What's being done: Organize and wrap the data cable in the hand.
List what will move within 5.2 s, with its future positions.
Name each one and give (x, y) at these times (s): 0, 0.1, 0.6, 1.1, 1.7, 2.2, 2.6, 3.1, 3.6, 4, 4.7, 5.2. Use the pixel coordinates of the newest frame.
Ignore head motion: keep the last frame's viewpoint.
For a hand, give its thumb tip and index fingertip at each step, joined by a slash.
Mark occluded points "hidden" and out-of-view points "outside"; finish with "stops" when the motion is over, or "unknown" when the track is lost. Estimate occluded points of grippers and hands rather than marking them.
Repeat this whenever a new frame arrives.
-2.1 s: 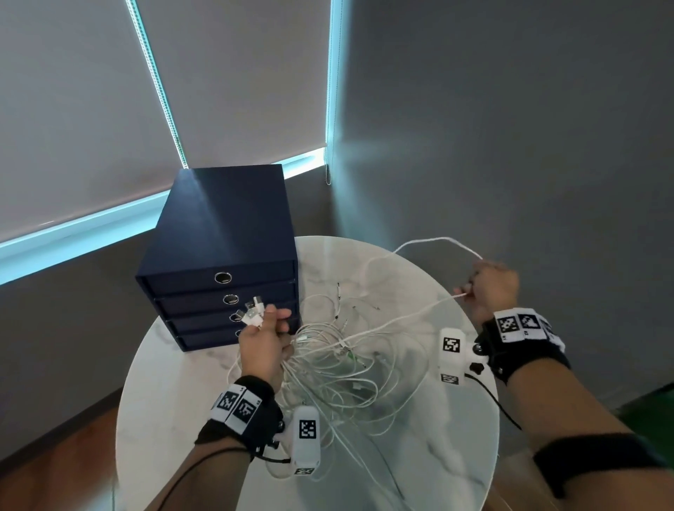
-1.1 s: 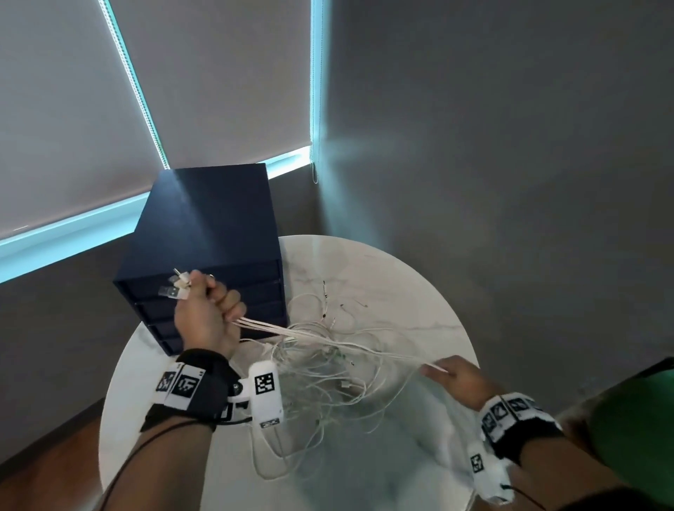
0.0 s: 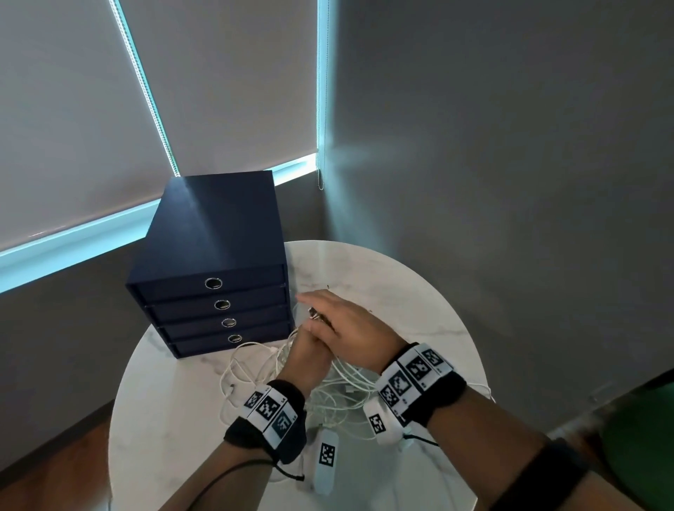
bundle of white data cables: (345, 375) (341, 375) (342, 387) (315, 360) (322, 338) (330, 355) (342, 392) (337, 394) (331, 395) (334, 385) (305, 368) (316, 379)
left hand: (331, 325)/(344, 323) (327, 333)/(341, 331) (331, 334)/(340, 343) (293, 296)/(299, 318) (321, 330)/(334, 335) (270, 321)/(274, 316) (310, 339)/(317, 346) (303, 344)/(315, 344) (302, 348)/(308, 348) (308, 345)/(314, 344) (283, 334)/(287, 336) (266, 314)/(273, 322)
right hand: (306, 319)/(296, 294) (307, 319)/(296, 305) (316, 314)/(308, 293) (320, 359)/(319, 379) (328, 344)/(318, 346) (411, 377)/(419, 382) (438, 384)/(430, 388) (378, 336)/(373, 336) (380, 380)/(380, 386) (364, 272)/(361, 259) (323, 364)/(319, 367) (395, 343)/(388, 345)

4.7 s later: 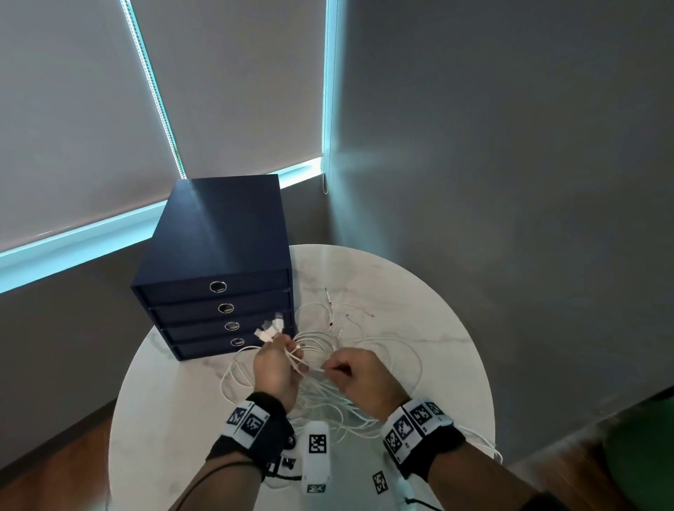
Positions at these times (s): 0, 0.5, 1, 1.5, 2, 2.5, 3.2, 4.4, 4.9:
bundle of white data cables: (309, 374) (319, 386) (332, 385) (325, 398) (356, 395) (331, 360) (344, 410) (313, 398) (330, 399)
left hand: (286, 339)/(291, 341) (270, 319)/(277, 327) (321, 326)/(318, 338) (297, 333)/(302, 346) (328, 331)/(337, 336) (267, 308)/(268, 306) (302, 362)/(304, 365) (278, 348)/(277, 351) (287, 340)/(292, 341)
right hand: (327, 371)/(322, 374) (398, 350)/(392, 352) (344, 324)/(331, 320) (442, 320)/(435, 303) (448, 374)/(460, 378) (384, 396)/(390, 406) (479, 411)/(487, 415) (337, 323)/(331, 326) (381, 171)/(374, 171)

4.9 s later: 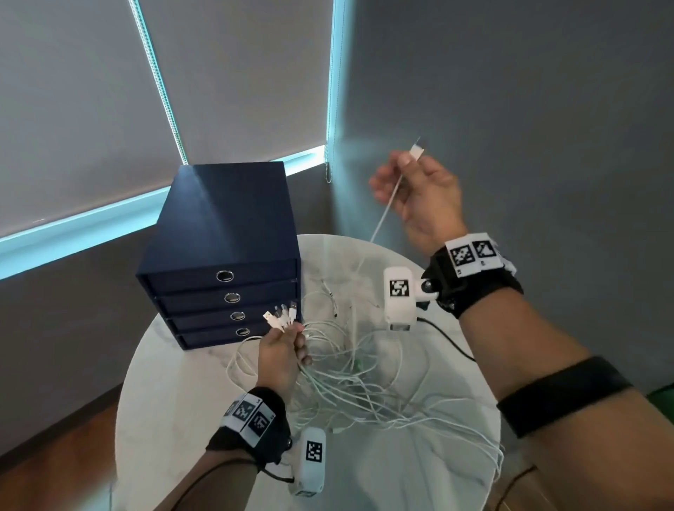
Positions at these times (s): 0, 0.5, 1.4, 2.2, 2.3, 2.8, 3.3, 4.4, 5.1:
bundle of white data cables: (339, 390) (326, 371) (324, 374) (333, 383) (333, 383) (331, 379) (329, 384) (328, 391) (315, 371)
left hand: (295, 331)/(301, 332) (302, 310)/(311, 328) (271, 297)/(277, 311) (327, 324)/(327, 328) (335, 323)/(333, 331) (330, 344)/(321, 347) (325, 341)/(316, 344) (302, 342)/(304, 352) (250, 277)/(264, 294)
right hand: (398, 158)/(391, 158) (311, 303)/(302, 300) (365, 309)/(371, 327) (386, 307)/(367, 298) (351, 322)/(347, 314) (377, 234)/(370, 247) (439, 291)/(437, 283) (461, 172)/(447, 175) (494, 344)/(522, 321)

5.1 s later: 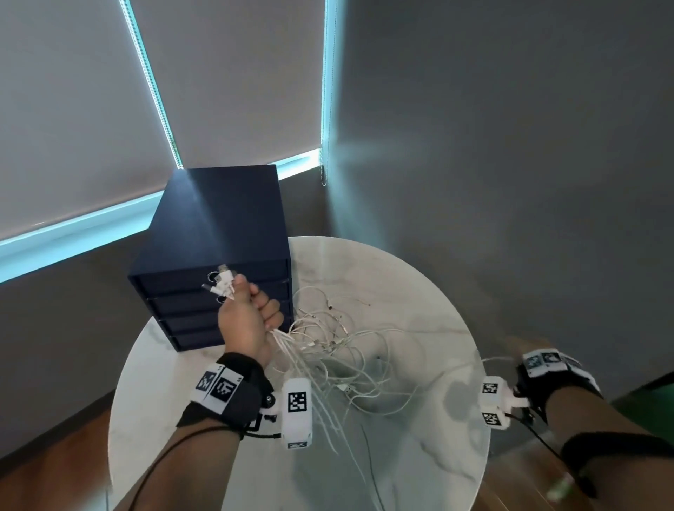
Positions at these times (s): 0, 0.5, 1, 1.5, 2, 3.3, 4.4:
bundle of white data cables: (305, 369) (329, 318) (331, 311) (358, 382) (351, 377) (344, 377) (326, 324)
left hand: (239, 277)/(253, 293) (263, 244)/(280, 262) (198, 260)/(216, 275) (303, 295)/(306, 320) (346, 306)/(349, 331) (337, 331)/(344, 335) (308, 295)/(317, 300)
right hand: (482, 341)/(510, 318) (341, 347)/(366, 359) (472, 324)/(479, 331) (470, 391)/(479, 386) (344, 299)/(340, 289) (329, 296)/(317, 295) (328, 334)/(323, 340)

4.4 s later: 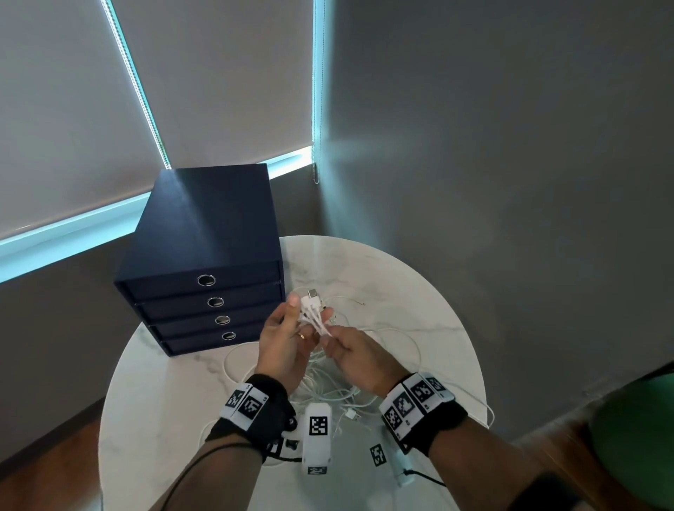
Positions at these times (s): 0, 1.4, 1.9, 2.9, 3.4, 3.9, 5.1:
bundle of white data cables: (319, 327) (328, 401) (328, 397) (328, 382) (316, 366) (333, 385) (327, 398)
left hand: (300, 297)/(310, 302) (305, 322)/(309, 340) (303, 321)/(307, 340) (307, 318)/(315, 336) (255, 309)/(263, 317) (306, 294)/(317, 302) (314, 329)/(320, 336)
right hand: (321, 337)/(317, 342) (338, 398)/(354, 404) (347, 347)/(348, 350) (315, 315)/(316, 322) (379, 344)/(377, 350) (350, 305)/(335, 311) (380, 238)/(365, 245)

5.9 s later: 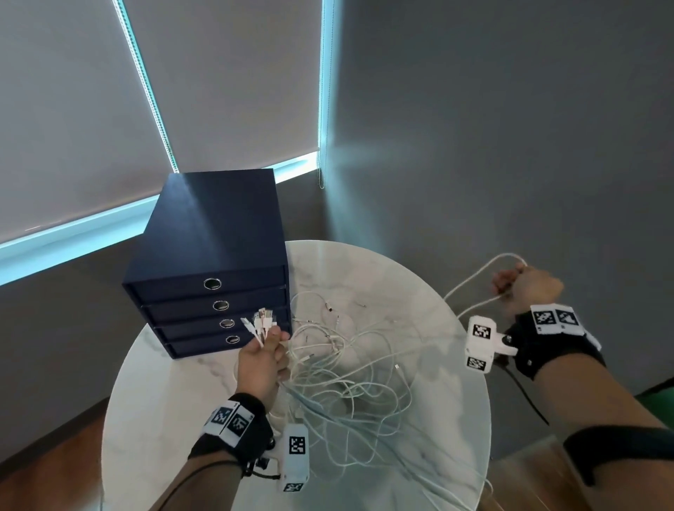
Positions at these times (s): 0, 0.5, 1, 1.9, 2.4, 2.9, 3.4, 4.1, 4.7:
bundle of white data cables: (326, 406) (341, 384) (339, 342) (364, 374) (359, 382) (325, 370) (329, 373) (323, 375) (360, 383)
left hand: (275, 328)/(286, 340) (284, 290)/(296, 303) (270, 266)/(284, 280) (264, 287)/(276, 300) (311, 302)/(325, 318) (301, 316)/(300, 327) (311, 312)/(298, 324) (308, 327)/(307, 344) (276, 329)/(269, 353)
right hand: (530, 274)/(520, 268) (497, 313)/(513, 315) (359, 371)/(377, 385) (515, 460)/(526, 438) (365, 371)/(371, 353) (335, 391)/(362, 407) (330, 397)/(353, 401) (323, 383)/(338, 397) (461, 358)/(469, 375)

